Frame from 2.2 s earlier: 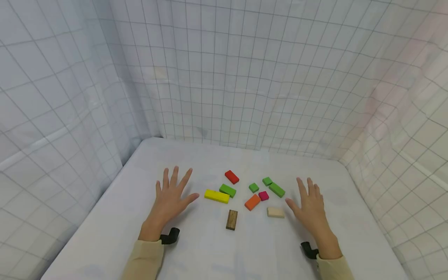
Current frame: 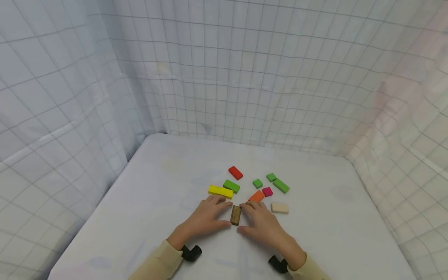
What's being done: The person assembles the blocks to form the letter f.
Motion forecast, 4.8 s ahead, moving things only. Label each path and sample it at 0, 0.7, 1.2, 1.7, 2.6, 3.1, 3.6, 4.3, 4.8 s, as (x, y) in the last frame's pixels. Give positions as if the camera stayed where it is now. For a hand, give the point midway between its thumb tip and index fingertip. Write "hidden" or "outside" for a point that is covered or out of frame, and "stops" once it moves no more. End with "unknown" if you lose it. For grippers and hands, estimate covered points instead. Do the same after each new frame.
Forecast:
brown wooden block: (235, 215) (235, 215) (235, 216) (235, 225) (235, 232) stops
left hand: (225, 214) (226, 215) (226, 216) (226, 225) (226, 232) (225, 232) (226, 229) (215, 191) (213, 190)
right hand: (232, 216) (231, 216) (231, 217) (231, 225) (231, 232) stops

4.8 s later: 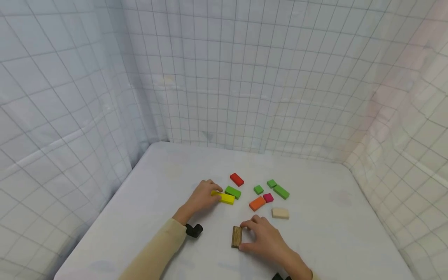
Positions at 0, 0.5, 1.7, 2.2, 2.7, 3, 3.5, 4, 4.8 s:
long yellow block: (223, 198) (223, 198) (221, 203) (224, 198) (225, 198) (226, 198) (229, 199) (234, 207) (238, 213)
left hand: (215, 194) (216, 197) (219, 199) (220, 193) (222, 191) (222, 191) (224, 193) (228, 201) (231, 208)

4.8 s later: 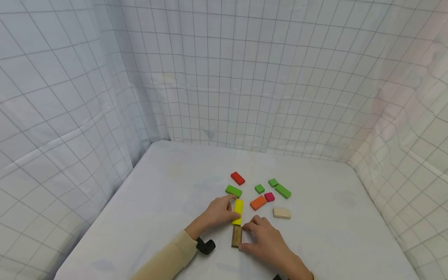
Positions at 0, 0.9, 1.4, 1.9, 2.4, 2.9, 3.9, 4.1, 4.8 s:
right hand: (234, 239) (233, 238) (233, 238) (234, 237) (242, 220) (240, 199) (231, 192) (231, 192) (235, 188)

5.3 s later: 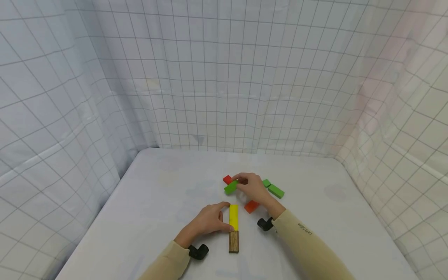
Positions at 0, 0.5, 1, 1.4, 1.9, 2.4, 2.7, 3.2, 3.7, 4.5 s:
green rectangular block: (232, 187) (234, 191) (234, 196) stops
right hand: (228, 182) (227, 183) (226, 189) (224, 194) (223, 197) (223, 197) (224, 196) (227, 195) (225, 197) (228, 178)

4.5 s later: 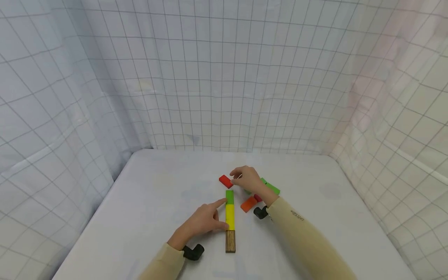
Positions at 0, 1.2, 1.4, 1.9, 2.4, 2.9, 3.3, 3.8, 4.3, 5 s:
red rectangular block: (226, 181) (226, 181) (225, 181) (221, 180) (219, 184) (217, 190) stops
left hand: (222, 213) (226, 226) stops
right hand: (224, 178) (219, 182) (219, 182) (217, 181) (214, 183) (213, 190) stops

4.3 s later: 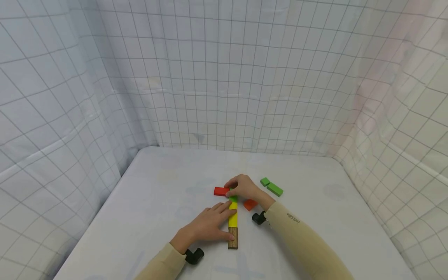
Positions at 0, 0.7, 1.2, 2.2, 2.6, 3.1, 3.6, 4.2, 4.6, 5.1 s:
orange rectangular block: (251, 204) (251, 204) (251, 204) (251, 204) (252, 203) (251, 204) (251, 204) (250, 198) (249, 194) (246, 192)
right hand: (218, 190) (219, 188) (227, 183) (241, 195) (239, 202) (241, 205) (240, 206) (239, 199) (237, 195) (235, 192)

